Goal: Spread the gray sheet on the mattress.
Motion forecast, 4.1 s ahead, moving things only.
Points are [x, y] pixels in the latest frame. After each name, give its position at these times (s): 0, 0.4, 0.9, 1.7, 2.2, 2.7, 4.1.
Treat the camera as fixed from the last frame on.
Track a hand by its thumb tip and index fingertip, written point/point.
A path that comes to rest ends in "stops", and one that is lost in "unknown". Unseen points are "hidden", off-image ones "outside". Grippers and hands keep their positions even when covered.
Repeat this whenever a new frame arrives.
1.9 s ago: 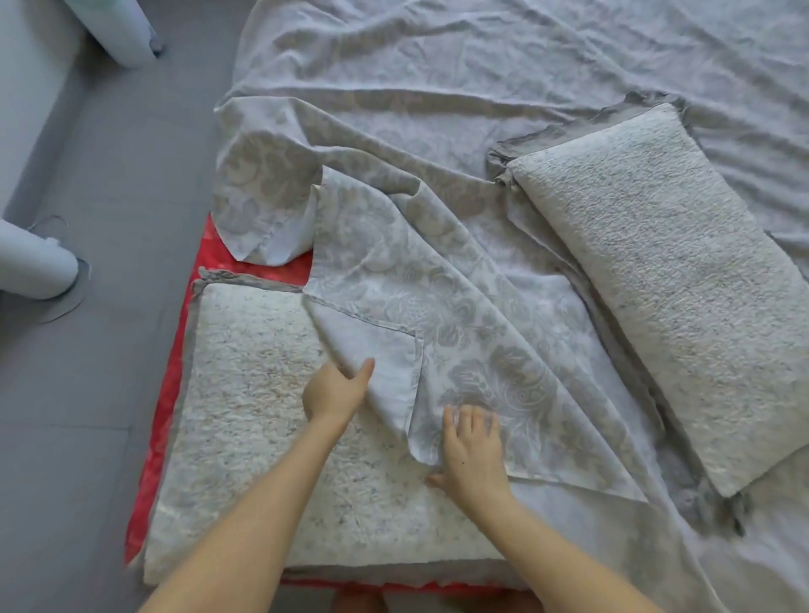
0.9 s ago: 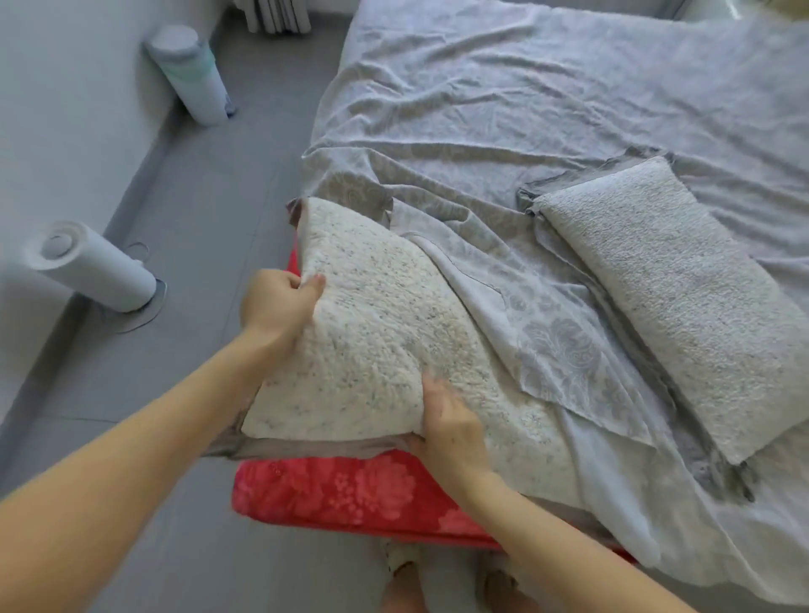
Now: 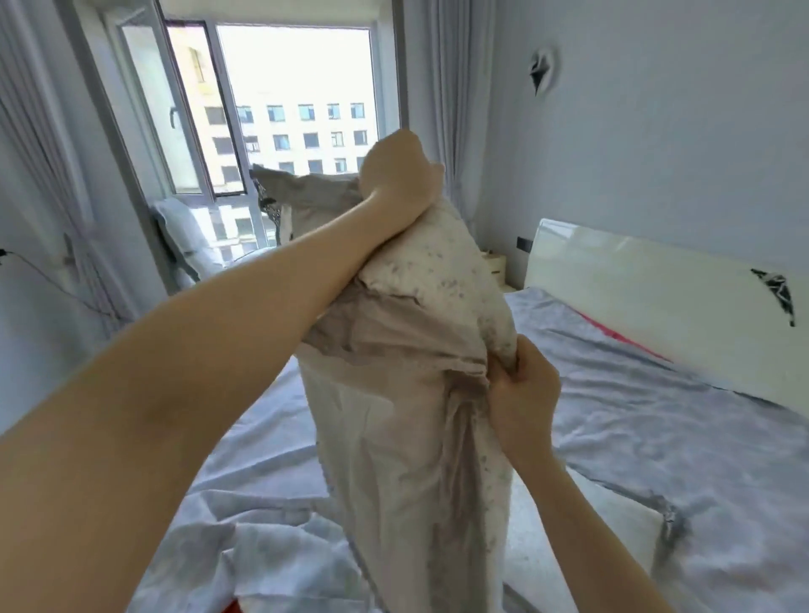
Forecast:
gray floral bed sheet: [619, 436] [619, 436] [619, 436] [292, 590] outside outside outside
cream speckled pillow with gray trim: [411, 404] [564, 392] [522, 476] stops
left hand: [434, 158]/[416, 175] [401, 282]/[397, 304] [255, 513]/[255, 523] outside outside outside outside
right hand: [493, 355]/[507, 375] [482, 403]/[492, 390] [403, 529]/[410, 536] outside outside outside outside

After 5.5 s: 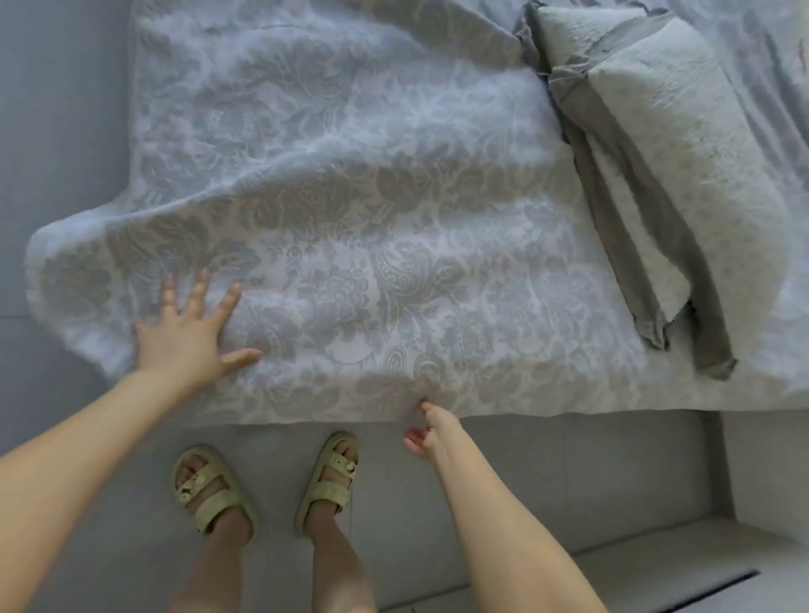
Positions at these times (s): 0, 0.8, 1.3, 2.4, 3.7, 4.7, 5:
gray floral bed sheet: [430, 190] [403, 256] [381, 269] [192, 255] [198, 306] [183, 350] [165, 344]
left hand: [264, 351]/[237, 282] [111, 362]/[131, 376] [100, 437]/[101, 435] [26, 447]/[34, 438] [36, 422]/[50, 440] [143, 450]/[151, 430] [106, 416]/[144, 368]
right hand: [413, 404]/[413, 414] [393, 419]/[394, 414] [392, 445]/[396, 443] [119, 419]/[108, 384] [49, 227]/[71, 223] [138, 462]/[156, 403] [110, 465]/[163, 408]

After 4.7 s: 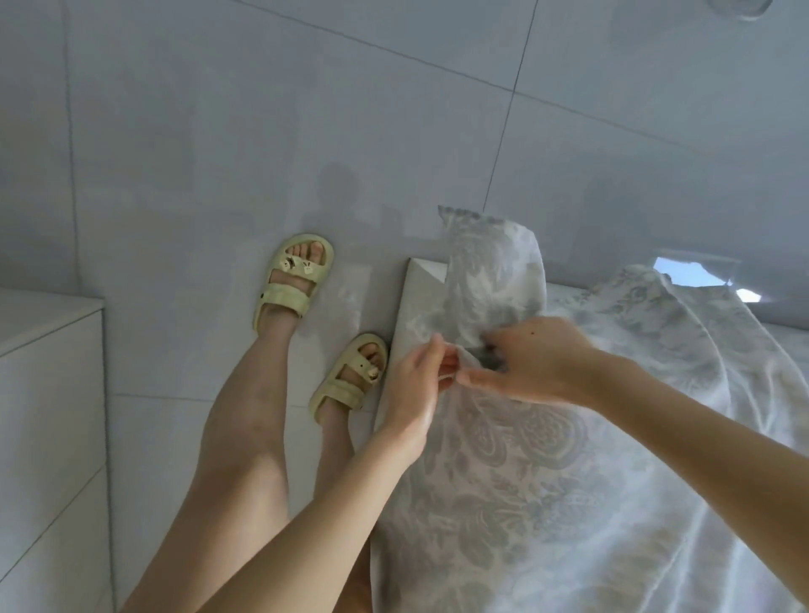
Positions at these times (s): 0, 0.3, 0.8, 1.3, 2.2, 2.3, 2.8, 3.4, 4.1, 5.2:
gray floral bed sheet: [607, 480] [646, 500] [643, 507] [638, 508] [593, 537] [601, 538] [735, 513] [720, 483] [701, 481] [678, 599]
left hand: [435, 336]/[462, 354] [503, 335]/[537, 360] [510, 354]/[560, 418] [399, 392]/[407, 428] [436, 415]/[480, 446] [414, 411]/[458, 446] [569, 328]/[562, 347] [574, 336]/[554, 356] [591, 317]/[566, 350] outside
right hand: [450, 371]/[497, 370] [480, 383]/[518, 418] [551, 363]/[580, 408] [645, 291]/[630, 316] [429, 412]/[459, 382] [410, 391]/[465, 384] [693, 318]/[673, 329] [644, 331]/[599, 336] [637, 298]/[634, 342] outside

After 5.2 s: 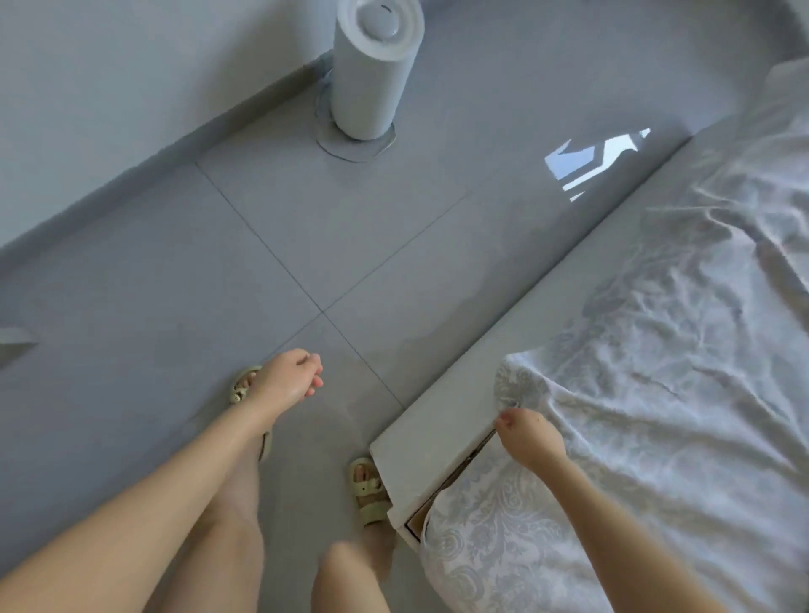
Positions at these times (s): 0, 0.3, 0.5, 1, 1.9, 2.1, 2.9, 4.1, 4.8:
gray floral bed sheet: [683, 392] [683, 392] [683, 392] [683, 392] [683, 392] [683, 392] outside outside outside
left hand: [314, 355]/[321, 373] [417, 227]/[419, 241] [610, 140]/[615, 151] outside outside outside outside outside outside
right hand: [506, 420]/[510, 441] [596, 363]/[600, 380] [718, 299]/[703, 324] outside outside outside outside outside outside

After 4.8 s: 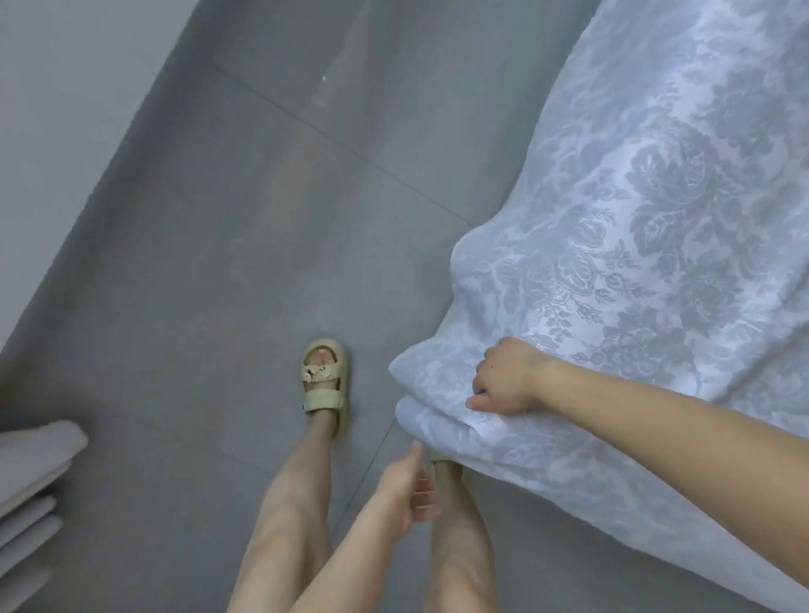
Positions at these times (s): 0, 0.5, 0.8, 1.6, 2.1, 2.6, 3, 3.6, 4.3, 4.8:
gray floral bed sheet: [670, 278] [629, 317] [634, 386] [668, 361] [664, 374] [672, 387] [666, 384] [681, 420] [673, 365] outside
left hand: [423, 444]/[435, 477] [478, 435]/[503, 433] [463, 436]/[485, 426] [526, 389]/[574, 372] [471, 395]/[517, 369] [515, 509]/[553, 493] [533, 476]/[570, 453] [505, 420]/[491, 394] [478, 411]/[477, 451] [391, 451]/[401, 447]
right hand: [462, 396]/[486, 394] [458, 404]/[493, 396] [460, 414]/[499, 412] [485, 384]/[535, 395] [478, 348]/[531, 374] [460, 337]/[504, 351] [490, 377]/[546, 376] [463, 369]/[502, 372] [506, 353]/[520, 358] [511, 334]/[521, 339]

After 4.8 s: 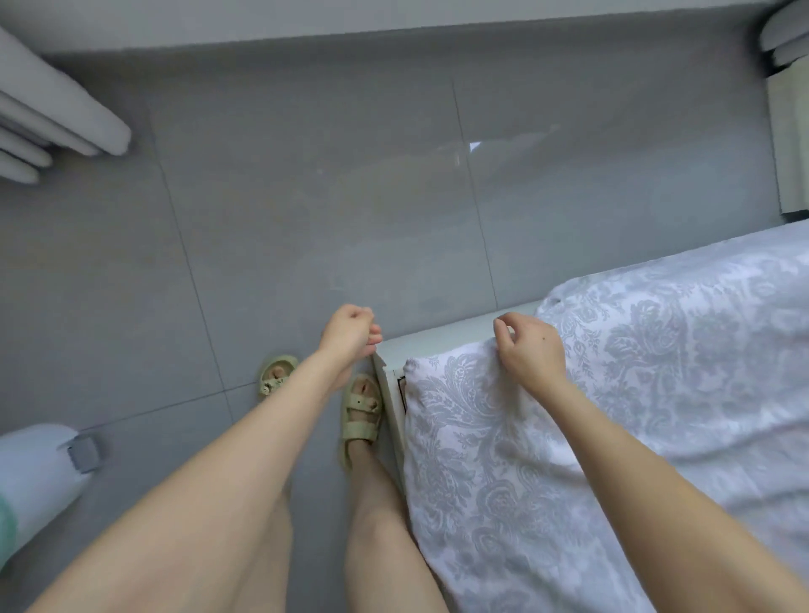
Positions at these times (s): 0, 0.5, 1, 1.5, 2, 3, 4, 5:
gray floral bed sheet: [657, 417] [657, 417] [657, 417] [657, 417] [657, 417] outside outside outside
left hand: [367, 309]/[373, 315] [592, 56]/[606, 63] outside outside outside outside outside outside
right hand: [503, 316]/[501, 332] [742, 286]/[722, 315] outside outside outside outside outside outside

